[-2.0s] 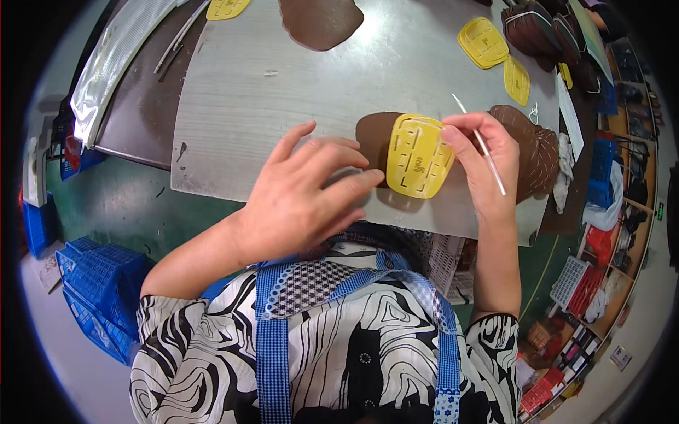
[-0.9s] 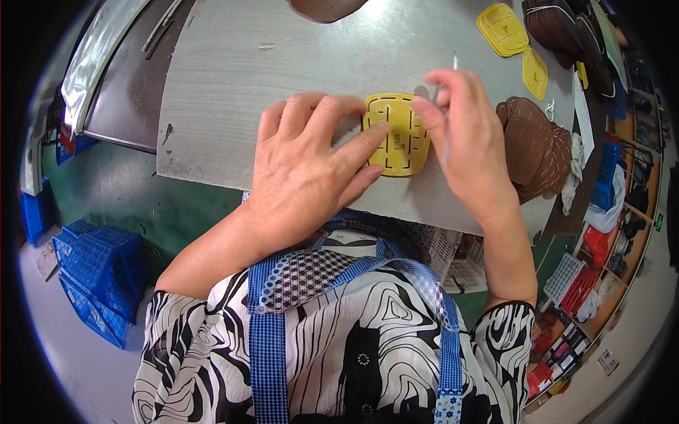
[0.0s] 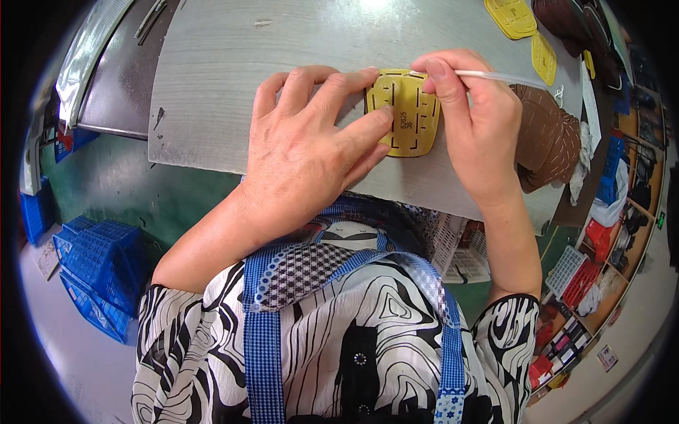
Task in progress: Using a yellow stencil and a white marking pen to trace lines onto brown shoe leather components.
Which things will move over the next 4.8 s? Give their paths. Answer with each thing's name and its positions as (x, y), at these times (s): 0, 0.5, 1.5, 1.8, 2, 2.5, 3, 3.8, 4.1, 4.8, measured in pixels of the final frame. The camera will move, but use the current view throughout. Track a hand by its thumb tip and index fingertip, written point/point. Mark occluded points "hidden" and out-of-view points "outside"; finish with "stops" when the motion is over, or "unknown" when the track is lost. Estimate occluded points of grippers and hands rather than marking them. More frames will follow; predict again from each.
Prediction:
yellow slotted stencil: (403, 112) (405, 112) (409, 109) (409, 113) (407, 110) (408, 112) (404, 112) (403, 107) (417, 122) (414, 143)
white marking pen: (480, 74) (485, 94) (457, 149) (469, 85) (463, 147) (492, 98) (486, 159) (493, 143) (470, 130) (484, 147)
left hand: (371, 144)/(378, 120) (372, 144)/(383, 114) (370, 140)/(369, 101) (378, 144)/(387, 99) (374, 142)/(383, 97) (377, 141)/(404, 112) (371, 142)/(399, 109) (368, 138)/(400, 99) (380, 129)/(412, 71) (364, 170)/(387, 131)
right hand: (424, 65)/(423, 70) (443, 82)/(447, 85) (405, 132)/(410, 137) (422, 74)/(420, 84) (413, 134)/(416, 143) (449, 80)/(441, 87) (443, 143)/(436, 152) (452, 126)/(443, 128) (441, 106)/(451, 94) (447, 115)/(449, 110)

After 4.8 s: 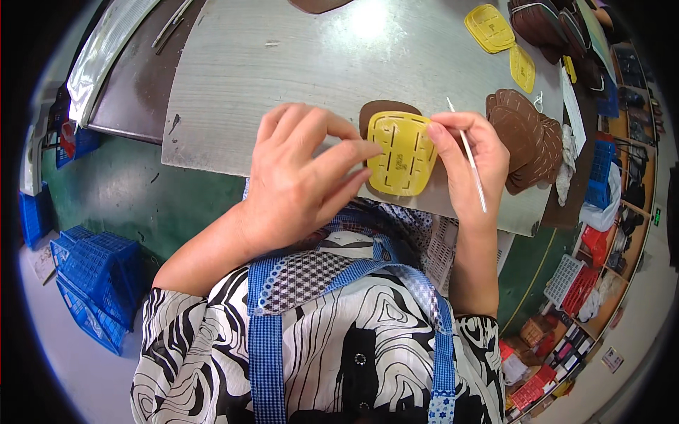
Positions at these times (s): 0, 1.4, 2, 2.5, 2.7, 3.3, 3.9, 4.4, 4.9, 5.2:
yellow slotted stencil: (402, 154) (396, 141) (392, 142) (395, 141) (393, 140) (396, 139) (396, 139) (395, 139) stops
white marking pen: (467, 154) (459, 107) (448, 107) (476, 167) (476, 136) (449, 162) (449, 181) (462, 173) (475, 131) (468, 176)
left hand: (358, 180)/(377, 143) (364, 167)/(379, 143) (362, 169)/(371, 149) (361, 167)/(375, 140) (362, 165)/(373, 126) (364, 167)/(368, 123) (366, 169)/(368, 122) (362, 166)/(388, 136) (359, 167)/(390, 139) (358, 162)/(387, 132)
right hand: (431, 127)/(433, 123) (418, 95)/(411, 104) (407, 91)/(401, 101) (442, 146)/(433, 156) (438, 117)/(425, 129) (406, 154)/(401, 163) (410, 169)/(407, 180) (424, 160)/(422, 168) (439, 113)/(432, 123) (433, 162)/(426, 169)

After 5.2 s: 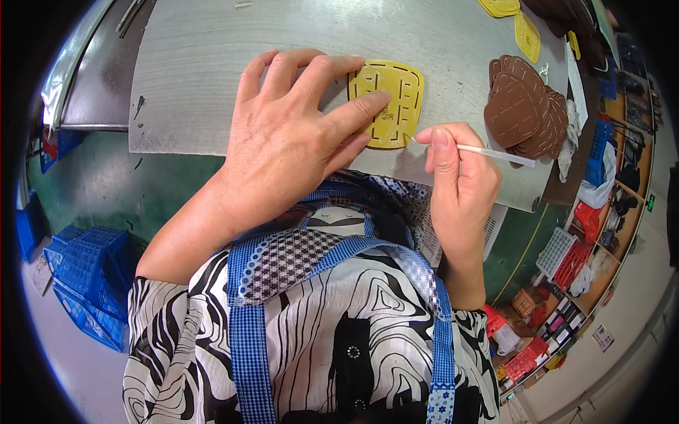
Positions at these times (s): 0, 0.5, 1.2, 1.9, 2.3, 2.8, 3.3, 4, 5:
yellow slotted stencil: (386, 104) (461, 114) (391, 121) (381, 117) (375, 122) (379, 121) (383, 116) stops
white marking pen: (472, 149) (508, 144) (462, 127) (453, 124) (427, 90) (434, 72) (491, 102) (486, 130) (444, 131)
left hand: (348, 132)/(382, 98) (342, 82)/(367, 18) (347, 148)/(367, 112) (352, 154)/(366, 104) (348, 149)/(358, 126) (350, 147)/(363, 123) (347, 146)/(364, 116) (346, 146)/(362, 113) (348, 145)/(352, 98)
right hand: (433, 132)/(424, 139) (486, 108)/(501, 103) (420, 89)/(425, 87) (419, 87)/(437, 73) (371, 85)/(365, 90) (378, 71)/(378, 81) (456, 78)/(438, 86) (442, 111)/(430, 125) (377, 130)/(383, 141)

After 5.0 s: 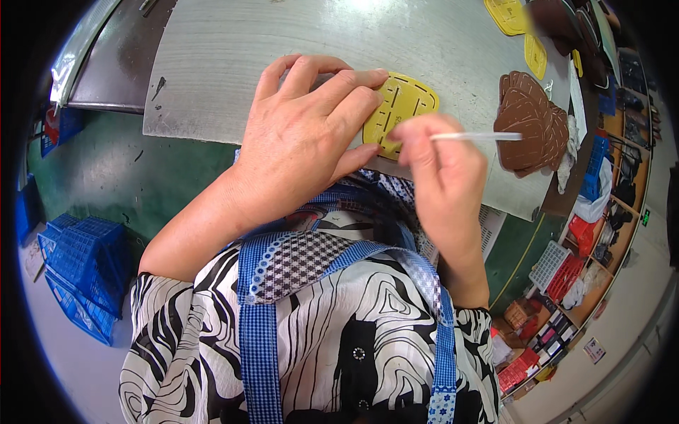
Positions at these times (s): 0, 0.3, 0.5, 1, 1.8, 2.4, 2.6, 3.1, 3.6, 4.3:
yellow slotted stencil: (400, 114) (397, 119) (403, 114) (402, 117) (403, 117) (404, 117) (408, 126) (502, 112) (508, 105) (508, 105)
white marking pen: (456, 136) (458, 112) (443, 169) (469, 142) (461, 174) (473, 168) (512, 154) (537, 172) (504, 138) (449, 50)
left hand: (362, 144)/(371, 99) (364, 147)/(372, 100) (364, 142)/(372, 98) (357, 143)/(391, 112) (357, 140)/(390, 111) (356, 140)/(389, 108) (359, 130)/(400, 80) (504, 89)/(509, 70) (439, 146)/(424, 135) outside
right hand: (394, 131)/(397, 143) (410, 95)/(412, 106) (398, 150)/(401, 160) (424, 125)/(423, 136) (416, 157)/(415, 162) (430, 151)/(424, 157) (496, 139)/(472, 130) (545, 160)/(522, 139) (508, 124)/(467, 130) (476, 39)/(430, 52)

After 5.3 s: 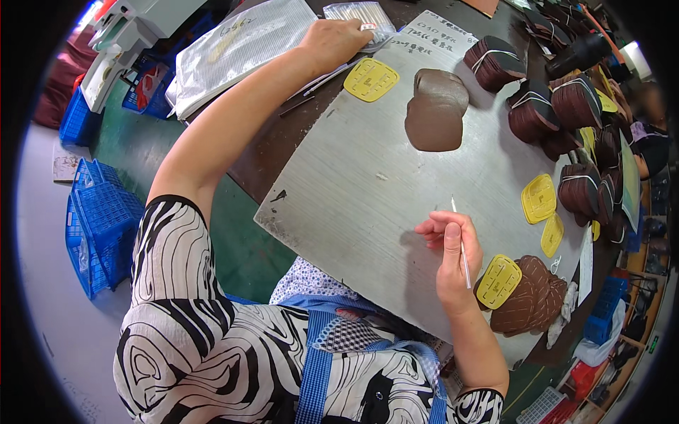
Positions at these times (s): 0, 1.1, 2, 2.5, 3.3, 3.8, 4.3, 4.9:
white marking pen: (462, 243) (484, 241) (468, 237) (455, 215) (425, 172) (428, 180) (426, 187) (429, 190)
white marking pen: hidden (457, 196) (455, 227) (455, 240) (507, 250) (499, 252) (497, 259) (501, 249)
left hand: (350, 43)/(369, 35) (454, 143)/(445, 134) (429, 213)/(424, 196) (435, 235)/(437, 228) (443, 200)/(437, 208) (446, 212)/(438, 217) (447, 224)/(437, 223) (446, 227)/(439, 226)
right hand: (452, 221)/(431, 217) (461, 222)/(457, 218) (447, 216)/(437, 222) (456, 222)/(445, 225) (498, 237)/(477, 230) (489, 237)/(467, 226) (479, 240)/(456, 231) (477, 226)/(454, 229)

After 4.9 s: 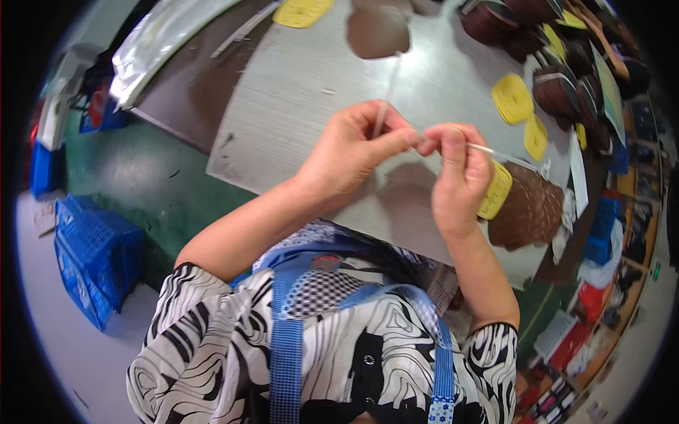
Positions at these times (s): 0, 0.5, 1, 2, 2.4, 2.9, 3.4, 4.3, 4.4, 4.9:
yellow slotted stencil: (495, 191) (495, 191) (495, 191) (495, 191) (490, 188) (517, 204) (506, 203) (462, 198) (431, 202) (436, 201)
white marking pen: (387, 98) (231, 26) hidden hidden hidden hidden hidden hidden hidden hidden
white marking pen: (483, 149) hidden hidden (525, 261) (513, 228) (538, 231) (544, 213) (496, 227) (468, 220) (486, 216)
brown leather piece: hidden (471, 209) (471, 209) (471, 209) (466, 207) (513, 231) (513, 231) (513, 231) (513, 231) hidden
brown leather piece: (378, 32) (378, 32) (378, 32) (378, 32) (378, 32) (378, 32) (381, 50) (407, 185) (402, 157) (398, 194)
left hand: (414, 133)/(407, 134) (208, 43)/(207, 43) (306, 122)/(324, 72) (443, 208)/(465, 181) (461, 185)/(493, 156) (469, 108)/(494, 91) (386, 34)/(363, 13) (400, 213)/(404, 183) (395, 215)/(397, 173) (371, 233)/(391, 210)
right hand: (449, 127)/(425, 136) (373, 174)/(364, 143) (346, 184)/(344, 156) (528, 238)/(502, 221) (496, 209)/(507, 204) (530, 216)/(538, 204) (523, 199)/(539, 194) (469, 210)/(493, 181) (441, 211)/(459, 187) (460, 202)/(469, 193)

